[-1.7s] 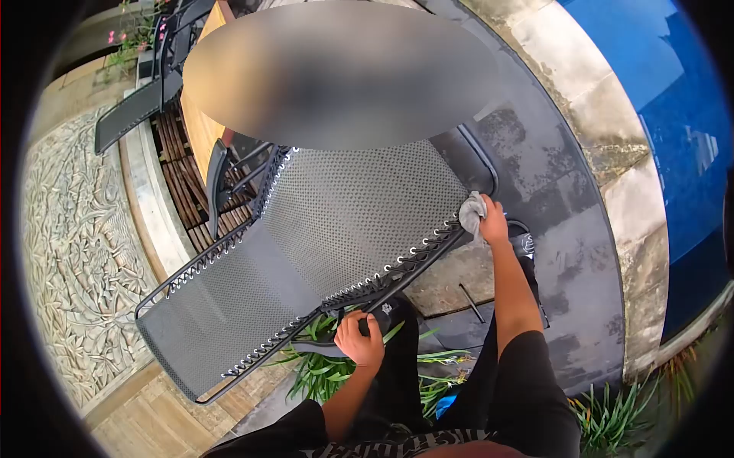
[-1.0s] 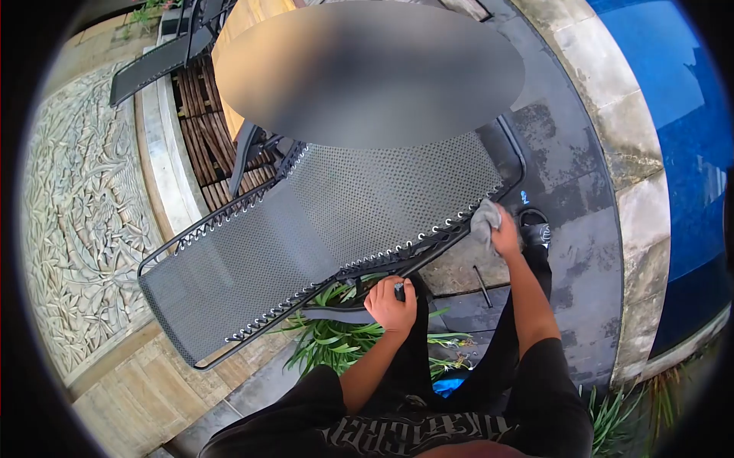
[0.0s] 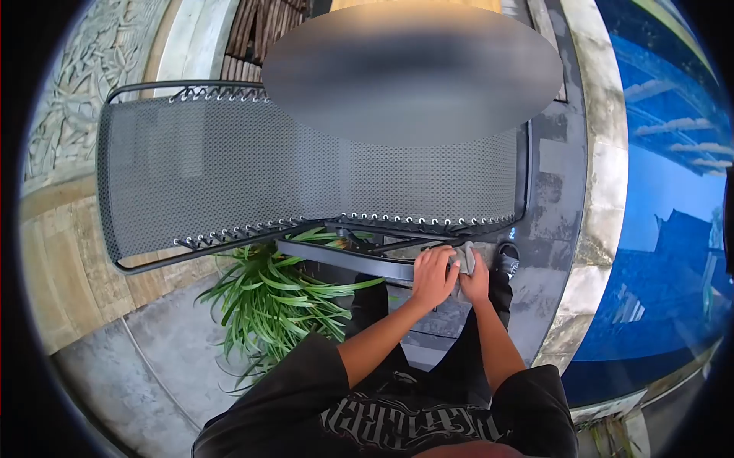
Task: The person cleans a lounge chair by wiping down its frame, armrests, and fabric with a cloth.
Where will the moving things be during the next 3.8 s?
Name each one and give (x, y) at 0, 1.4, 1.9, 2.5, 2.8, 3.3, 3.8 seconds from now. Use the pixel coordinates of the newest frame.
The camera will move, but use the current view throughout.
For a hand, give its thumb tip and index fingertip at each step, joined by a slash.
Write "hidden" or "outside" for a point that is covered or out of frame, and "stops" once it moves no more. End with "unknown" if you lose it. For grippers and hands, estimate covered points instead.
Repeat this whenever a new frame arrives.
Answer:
gray cleaning cloth: (463, 259) hidden (260, 260) (236, 272) (245, 257) (268, 252) (218, 272)
left hand: (456, 262)/(451, 254) (192, 278)/(187, 276) (251, 255)/(248, 249) (217, 250)/(214, 253) (228, 234)/(230, 237) (260, 240)/(264, 238) (201, 255)/(202, 260)
right hand: (462, 271)/(469, 250) (192, 260)/(174, 265) (259, 256)/(246, 251) (311, 258)/(308, 245) (312, 256)/(320, 246) stops

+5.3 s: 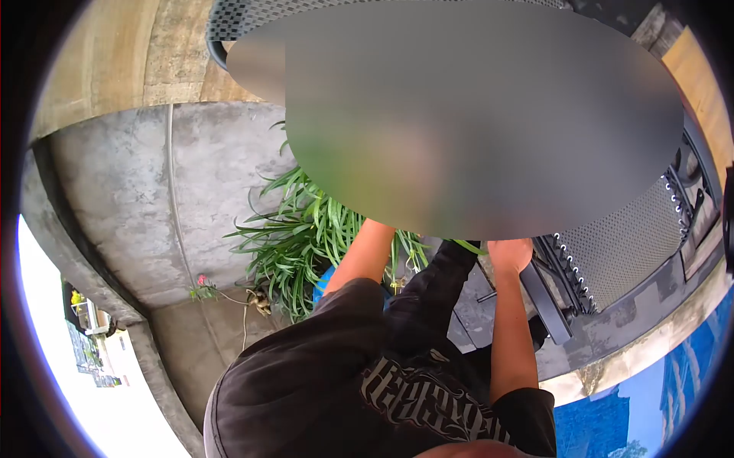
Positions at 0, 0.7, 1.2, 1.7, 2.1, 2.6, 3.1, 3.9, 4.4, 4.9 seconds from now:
gray cleaning cloth: hidden (284, 88) (204, 77) (344, 110) (438, 161) (469, 175) (460, 196) hidden hidden hidden
left hand: (408, 122)/(393, 116) (275, 72)/(271, 61) (226, 53)/(185, 58) (322, 86)/(297, 75) (432, 140)/(419, 128) (468, 156)/(448, 141) (463, 184)/(448, 168) (443, 163)/(442, 161) (452, 155)/(451, 148) (451, 154)/(453, 149)
right hand: (497, 221)/(510, 225) (498, 220)/(511, 225) (498, 220)/(510, 226) (499, 221)/(510, 227) (499, 220)/(510, 227) (498, 219)/(509, 225) (499, 222)/(513, 214) (508, 183)/(512, 181) (489, 171)/(489, 172) (479, 178)/(486, 172)

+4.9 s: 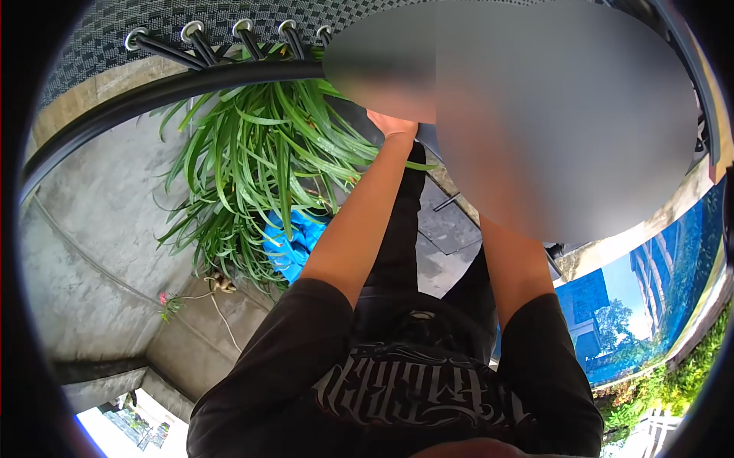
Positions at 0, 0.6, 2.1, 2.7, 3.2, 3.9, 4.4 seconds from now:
gray cleaning cloth: hidden hidden (420, 82) (373, 76) (394, 73) (385, 89) (343, 85)
left hand: (374, 79)/(374, 67) (373, 79)/(366, 66) (372, 78)/(370, 66) (383, 81)/(387, 73) (372, 80)/(381, 72) (363, 86)/(381, 77) (367, 58)/(386, 51)
right hand: (419, 99)/(428, 89) (438, 92)/(449, 83) (424, 99)/(419, 84) (371, 94)/(370, 71) (402, 94)/(403, 77) (383, 100)/(388, 83) (343, 99)/(346, 83)

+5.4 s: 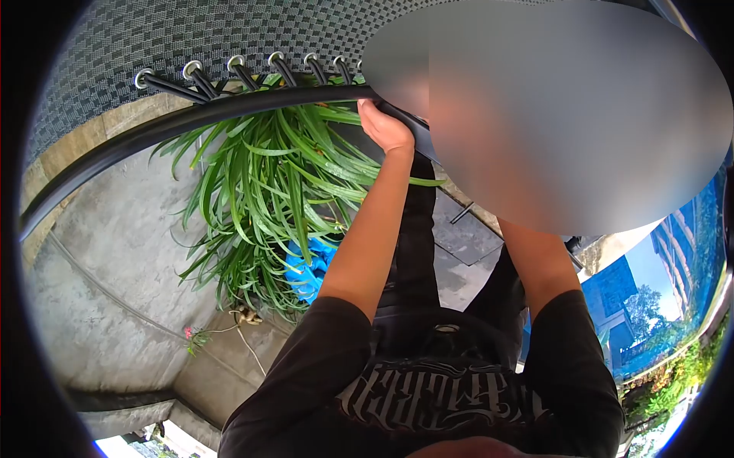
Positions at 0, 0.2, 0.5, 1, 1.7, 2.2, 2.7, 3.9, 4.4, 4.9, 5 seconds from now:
gray cleaning cloth: (414, 106) (423, 107) (435, 107) (436, 103) hidden hidden hidden hidden (495, 136) (434, 110) (434, 109)
right hand: (422, 109)/(412, 93) (459, 119)/(447, 110) (455, 124)/(445, 116) (449, 120)/(448, 114) (477, 131)/(466, 116) (494, 141)/(490, 131) (455, 118)/(448, 107) (539, 194)/(526, 177) (505, 148)/(493, 140) (443, 122)/(439, 115) (445, 120)/(442, 115)

